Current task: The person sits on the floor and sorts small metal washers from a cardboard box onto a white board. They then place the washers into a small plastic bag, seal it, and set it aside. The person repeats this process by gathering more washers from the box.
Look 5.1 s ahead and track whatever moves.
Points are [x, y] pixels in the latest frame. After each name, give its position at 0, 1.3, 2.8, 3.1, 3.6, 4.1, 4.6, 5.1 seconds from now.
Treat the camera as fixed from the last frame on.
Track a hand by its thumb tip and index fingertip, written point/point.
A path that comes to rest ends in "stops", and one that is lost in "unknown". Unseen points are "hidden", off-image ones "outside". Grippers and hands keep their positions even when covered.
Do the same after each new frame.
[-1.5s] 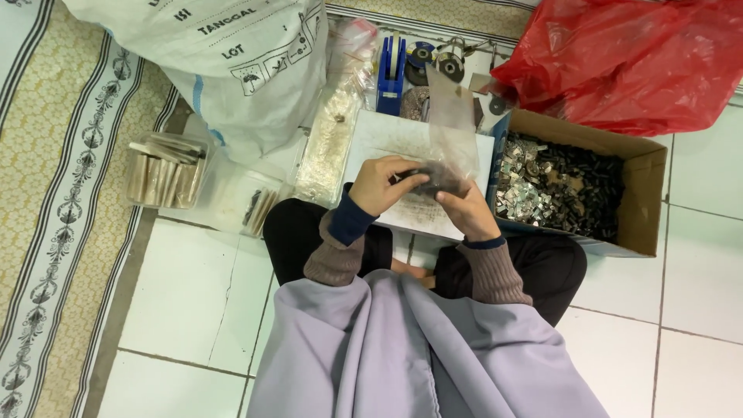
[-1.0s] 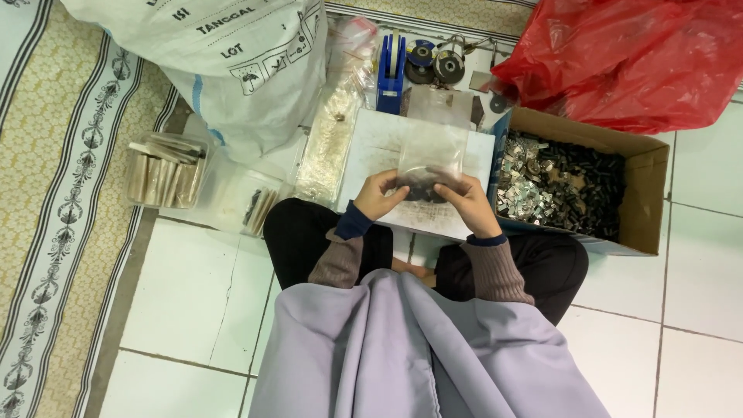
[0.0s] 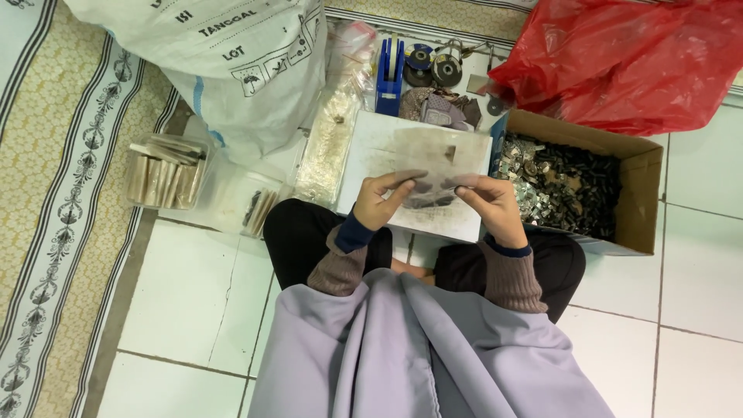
small clear plastic bag of dark washers: [430, 182] [403, 257] [431, 156] [443, 174] [424, 173] [418, 195] [427, 173] [415, 197]
left hand: [416, 183]/[424, 170] [392, 273]/[383, 250] [411, 163]/[410, 160] [427, 197]/[425, 176] [413, 173]/[413, 162] [416, 193]/[405, 197] [423, 160]/[422, 158] [403, 184]/[397, 196]
right hand: [451, 190]/[447, 179] [406, 268]/[415, 261] [449, 158]/[446, 153] [459, 161]/[456, 156] [429, 179]/[430, 165] [422, 193]/[429, 174] [439, 176]/[438, 145] [437, 176]/[439, 172]

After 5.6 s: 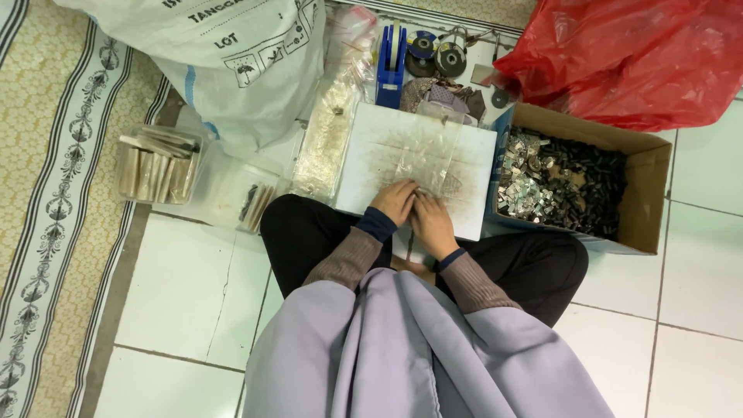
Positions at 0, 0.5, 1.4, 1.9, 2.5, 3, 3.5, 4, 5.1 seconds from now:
small clear plastic bag of dark washers: [426, 163] [424, 171] [417, 190] stops
left hand: [417, 195]/[419, 184] [414, 216]/[408, 199] [414, 152]/[411, 124] [414, 148]/[413, 120] [415, 128]/[412, 119] [411, 129]/[415, 129] [416, 132]/[410, 131] [409, 138]/[409, 132] [405, 143]/[406, 140]
right hand: [410, 212]/[409, 195] [415, 219]/[411, 207] [422, 194]/[427, 156] [434, 139]/[445, 121] [446, 134]/[449, 131] [451, 138]/[452, 136] [444, 138]/[450, 134] [448, 143]/[448, 139] [448, 145]/[446, 143]

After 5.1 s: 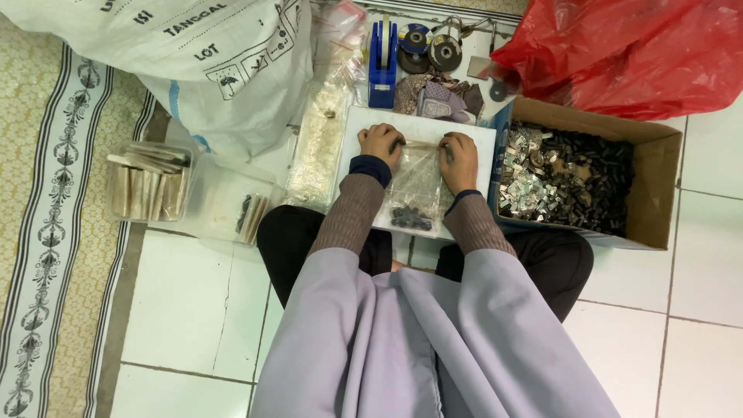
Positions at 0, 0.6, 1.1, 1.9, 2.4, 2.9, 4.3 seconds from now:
left hand: [399, 145]/[401, 142] [403, 152]/[398, 144] [405, 159]/[399, 154] [398, 151]/[398, 148] [405, 162]/[406, 145] [397, 173]/[400, 169] [405, 181]/[399, 172]
right hand: [443, 146]/[441, 144] [438, 155]/[440, 147] [439, 172]/[439, 164] [438, 157]/[442, 152] [435, 168]/[438, 153] [436, 185]/[431, 178] [429, 187]/[430, 179]

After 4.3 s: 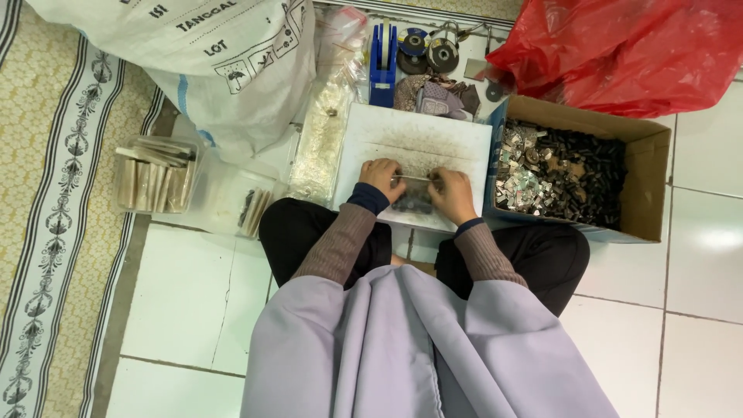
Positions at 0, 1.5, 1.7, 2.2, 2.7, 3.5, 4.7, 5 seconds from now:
small clear plastic bag of dark washers: [413, 195] [414, 185] [420, 186] [422, 188] [427, 179] [416, 181] [336, 150] [331, 151]
left hand: [405, 179]/[399, 171] [407, 167]/[397, 192] [410, 171]/[396, 195] [423, 177]/[420, 173] [407, 167]/[394, 128] [407, 185]/[395, 147] [326, 137]/[332, 141] [321, 127]/[331, 138]
right hand: [429, 185]/[430, 177] [450, 182]/[435, 171] [438, 180]/[436, 163] [443, 179]/[443, 169] [446, 166]/[441, 147] [432, 172]/[433, 152] [394, 82]/[398, 84] [391, 85]/[396, 86]

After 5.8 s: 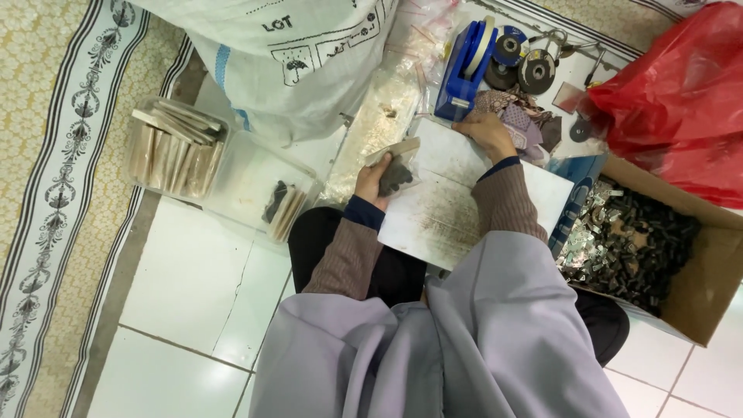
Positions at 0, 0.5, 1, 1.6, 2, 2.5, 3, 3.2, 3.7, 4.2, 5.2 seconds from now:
small clear plastic bag of dark washers: [396, 170] [399, 173] [401, 175] [427, 200] [429, 228] [435, 246] [439, 251] [440, 249] [451, 237] [467, 275] [476, 277]
left hand: [391, 152]/[396, 158] [395, 159]/[397, 157] [396, 160]/[395, 155] [424, 191]/[415, 198] [426, 221]/[419, 225] [426, 229]/[421, 235] [433, 240]/[430, 246] [447, 249]/[436, 246] [436, 234]/[433, 241] [470, 256]/[459, 257] [473, 271]/[470, 261]
right hand: [450, 125]/[459, 126] [446, 125]/[457, 124] [474, 118]/[476, 126] [439, 213]/[434, 211] [430, 233]/[428, 230] [442, 256]/[436, 256] [439, 254]/[438, 252] [443, 250]/[439, 247] [449, 243]/[455, 256] [480, 274]/[483, 253] [490, 276]/[490, 269]

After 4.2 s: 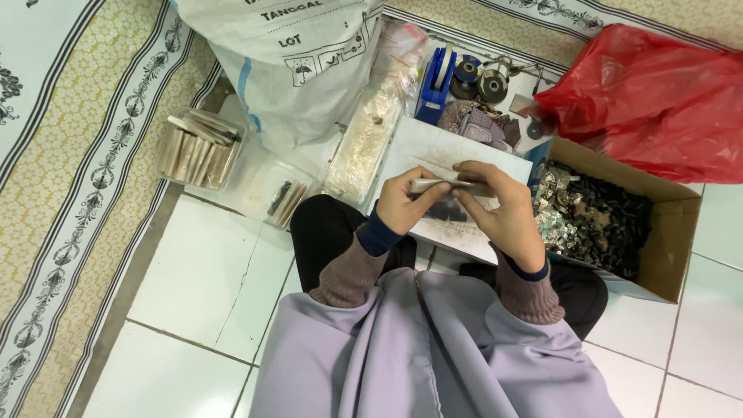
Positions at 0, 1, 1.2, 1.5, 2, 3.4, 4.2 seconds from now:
small clear plastic bag of dark washers: [447, 197] [455, 200] [456, 203] [452, 197] [452, 192] [385, 216] [278, 188]
left hand: [448, 183]/[440, 190] [452, 195]/[448, 189] [448, 195]/[445, 187] [454, 203]/[447, 177] [452, 198]/[446, 190] [378, 219]/[372, 216] [273, 204]/[275, 199]
right hand: [456, 192]/[455, 166] [466, 197]/[464, 189] [464, 195]/[460, 192] [456, 192]/[456, 189] [472, 172]/[464, 180] [399, 201]/[392, 197] [281, 174]/[276, 166]

